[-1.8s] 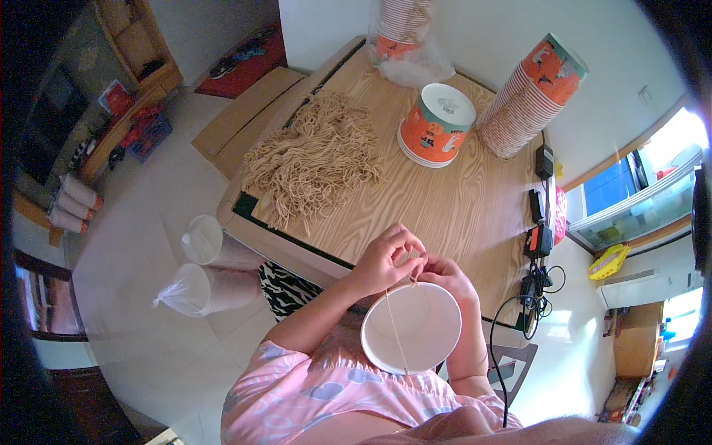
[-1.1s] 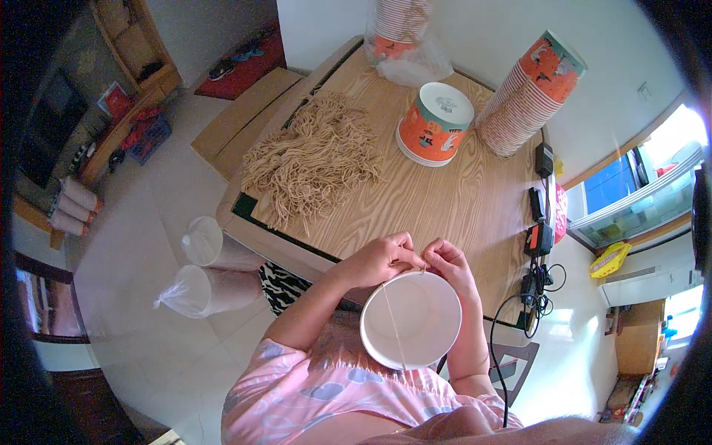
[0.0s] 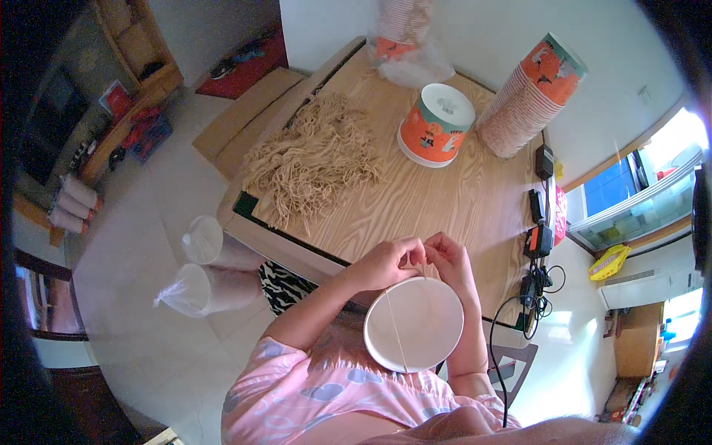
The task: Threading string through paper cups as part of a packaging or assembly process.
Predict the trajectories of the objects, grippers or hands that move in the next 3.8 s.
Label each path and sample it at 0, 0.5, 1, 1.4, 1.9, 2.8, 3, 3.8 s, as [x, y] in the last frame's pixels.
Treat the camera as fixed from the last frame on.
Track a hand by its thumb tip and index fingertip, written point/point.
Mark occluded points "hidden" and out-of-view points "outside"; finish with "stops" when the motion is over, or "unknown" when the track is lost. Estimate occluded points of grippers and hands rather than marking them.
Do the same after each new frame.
beige string: [393, 314] [392, 310] [388, 310] [381, 306] stops
right hand: [424, 249]/[425, 250] [425, 249]/[425, 251] [431, 266]/[433, 266] [433, 267]/[435, 266] [433, 270]/[437, 269] [426, 274]/[434, 270] stops

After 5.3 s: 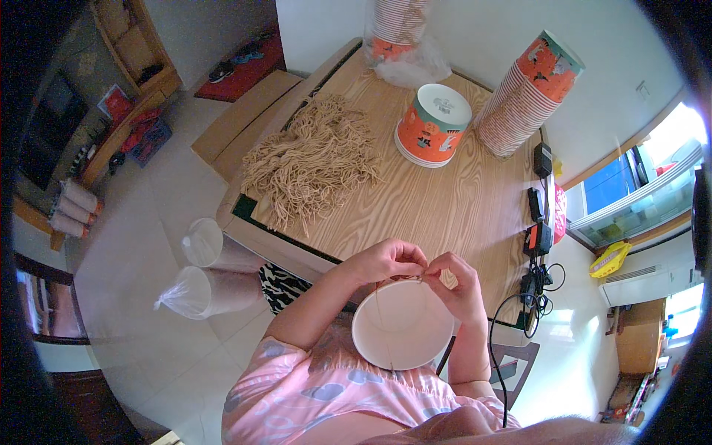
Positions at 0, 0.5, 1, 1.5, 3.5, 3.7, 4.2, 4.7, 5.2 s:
beige string: [379, 310] [378, 311] [375, 310] [376, 308] [372, 311] [373, 311] [392, 304] stops
left hand: [422, 271]/[426, 270] [422, 264]/[424, 262] [419, 263]/[420, 261] [416, 265]/[417, 260] [417, 276]/[416, 271] [411, 275]/[410, 270] [411, 268]/[411, 263] [417, 267]/[417, 260] [421, 261]/[414, 267]

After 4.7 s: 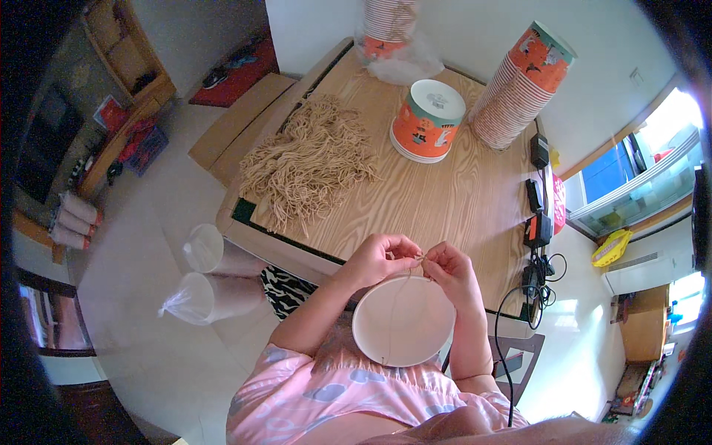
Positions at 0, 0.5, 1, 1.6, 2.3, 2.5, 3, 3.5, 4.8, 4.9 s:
left hand: [417, 263]/[417, 256] [421, 257]/[414, 263] [420, 258]/[411, 266] [418, 247]/[411, 255] [418, 254]/[415, 254] [418, 255]/[416, 254] [418, 259]/[417, 255] [419, 251]/[419, 250] [423, 259]/[419, 259] [423, 260]/[419, 260]
right hand: [424, 262]/[428, 262] [421, 264]/[422, 267] [422, 266]/[420, 269] [424, 261]/[425, 263] [424, 257]/[425, 259] [421, 260]/[422, 261] [427, 254]/[425, 260] [422, 261]/[419, 263] [432, 252]/[430, 256] [433, 250]/[431, 254]

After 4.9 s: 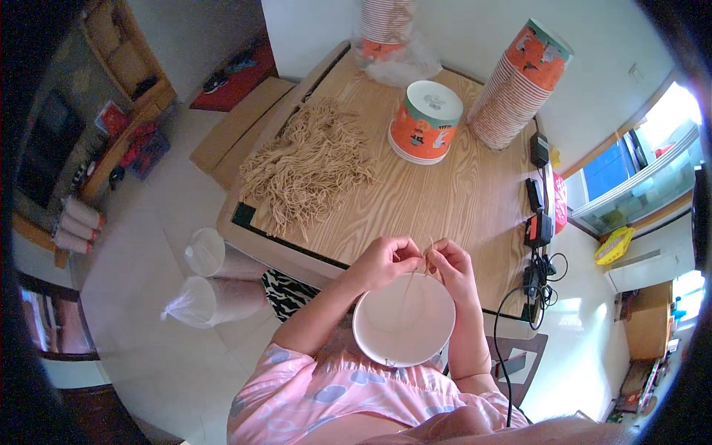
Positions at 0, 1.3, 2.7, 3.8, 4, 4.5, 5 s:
orange and teal paper cup: [404, 318] [398, 319] [399, 319] [401, 324] [404, 321] [401, 327] [403, 303]
beige string: [403, 300] [398, 295] [380, 300] [383, 306] [386, 320] [384, 344] [386, 338]
left hand: [421, 262]/[417, 262] [411, 251]/[410, 250] [416, 250]/[415, 255] [409, 250]/[408, 251] [416, 270]/[414, 264] [408, 314]/[405, 308] [408, 330]/[407, 322]
right hand: [431, 252]/[429, 255] [424, 269]/[425, 271] [423, 263]/[420, 269] [423, 271]/[423, 274] [422, 284]/[427, 280] [416, 309]/[420, 305] [417, 334]/[421, 324]

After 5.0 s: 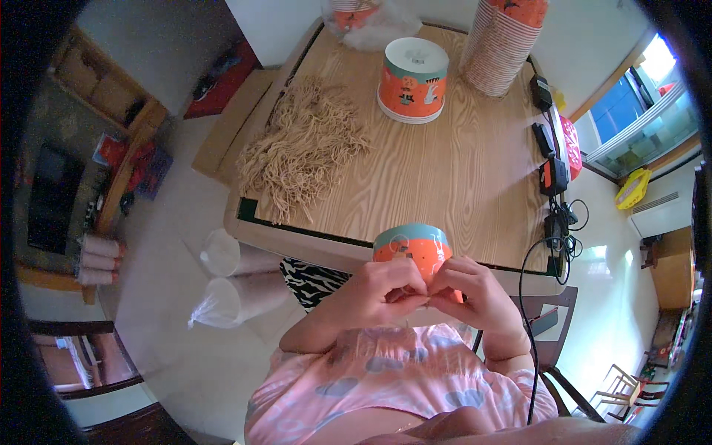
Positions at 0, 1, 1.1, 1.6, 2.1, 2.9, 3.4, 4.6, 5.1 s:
orange and teal paper cup: [413, 273] [412, 262] [412, 261] [416, 260] [403, 246] [387, 206] [398, 229] [431, 191] [503, 162]
beige string: [402, 312] [404, 300] [404, 299] [406, 298] [430, 250] [412, 192] [403, 168] [451, 193] [513, 180]
left hand: [422, 301]/[419, 293] [419, 265]/[413, 261] [420, 264]/[413, 261] [420, 256]/[412, 253] [434, 256]/[427, 255] [390, 180]/[393, 181] [391, 185]/[393, 169] [427, 215]/[431, 207] [459, 221]/[485, 201]
right hand: [432, 305]/[435, 293] [434, 289]/[435, 275] [436, 289]/[434, 273] [439, 284]/[439, 274] [452, 226]/[459, 223] [481, 217]/[487, 200] [421, 180]/[414, 163] [470, 165]/[460, 148] [540, 158]/[539, 141]

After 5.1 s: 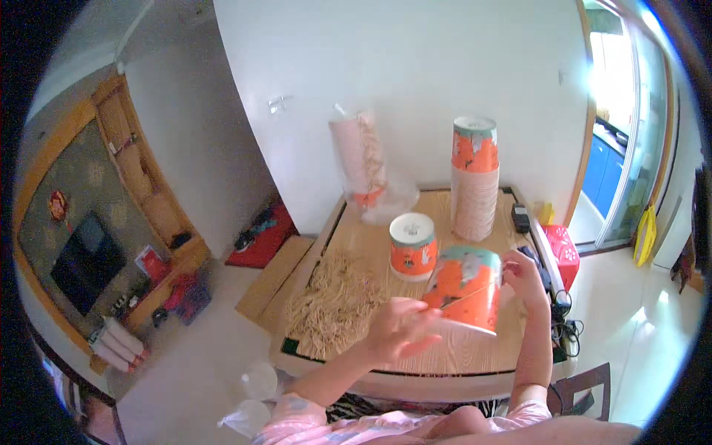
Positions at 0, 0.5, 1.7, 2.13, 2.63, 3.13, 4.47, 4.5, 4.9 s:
orange and teal paper cup: [464, 290] [481, 160] [488, 116] [483, 128] [479, 139] [478, 143] [467, 144] stops
left hand: [433, 332]/[437, 313] [417, 308]/[415, 300] [468, 286]/[464, 289] [466, 285]/[462, 288] [466, 286]/[462, 288] [466, 285]/[461, 287] [460, 292]/[456, 291] [458, 295]/[454, 294] [425, 290]/[419, 282]
right hand: [505, 276]/[499, 264] [526, 167]/[529, 163] [518, 96]/[510, 92] [513, 105]/[505, 102] [509, 119]/[502, 113] [509, 124]/[501, 118] [487, 142]/[483, 119] [485, 143]/[484, 120] [439, 268]/[438, 261]

